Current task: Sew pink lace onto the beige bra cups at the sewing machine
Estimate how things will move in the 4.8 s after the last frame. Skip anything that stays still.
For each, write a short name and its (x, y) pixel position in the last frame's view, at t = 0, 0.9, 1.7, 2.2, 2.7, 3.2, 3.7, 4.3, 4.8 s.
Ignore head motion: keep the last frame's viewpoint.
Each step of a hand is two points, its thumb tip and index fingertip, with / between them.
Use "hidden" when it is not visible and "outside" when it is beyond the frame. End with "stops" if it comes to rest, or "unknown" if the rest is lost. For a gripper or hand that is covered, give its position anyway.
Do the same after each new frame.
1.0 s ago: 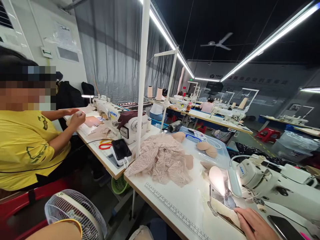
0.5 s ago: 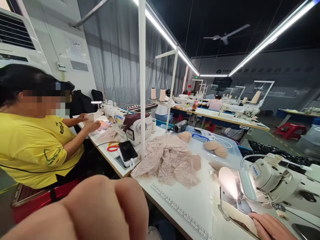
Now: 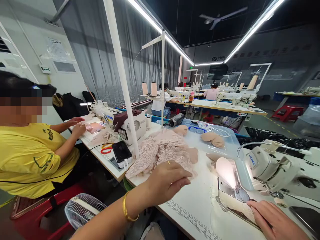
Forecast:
pink lace piece: hidden (200, 207) (196, 210) (206, 207) (207, 204) (208, 214) (205, 204) (200, 176) (205, 172)
sheer pale pink mesh piece: hidden hidden hidden hidden (189, 144) (209, 193) (224, 194) (226, 196) (235, 196)
left hand: (185, 186)/(190, 181) (200, 188)/(194, 188) (199, 186)/(188, 189) (199, 159)/(197, 154) (186, 143)/(188, 141) (206, 187)/(206, 181) (213, 188)/(206, 181) (215, 198)/(214, 199) (224, 194)/(221, 195)
right hand: (254, 211)/(247, 206) (218, 205)/(212, 198) unknown

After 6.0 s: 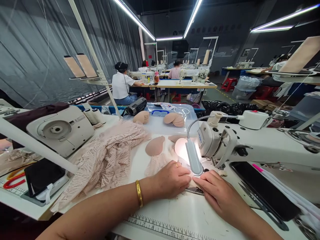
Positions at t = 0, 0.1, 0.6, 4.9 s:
pink lace piece: (161, 165) (161, 164) (166, 157) (175, 232)
left hand: (188, 182)/(184, 183) (189, 181)/(184, 182) (189, 174)/(185, 173) (170, 232)/(165, 232)
right hand: (205, 186)/(192, 181) (204, 185)/(192, 180) (204, 179)/(198, 183) (187, 211)/(186, 186)

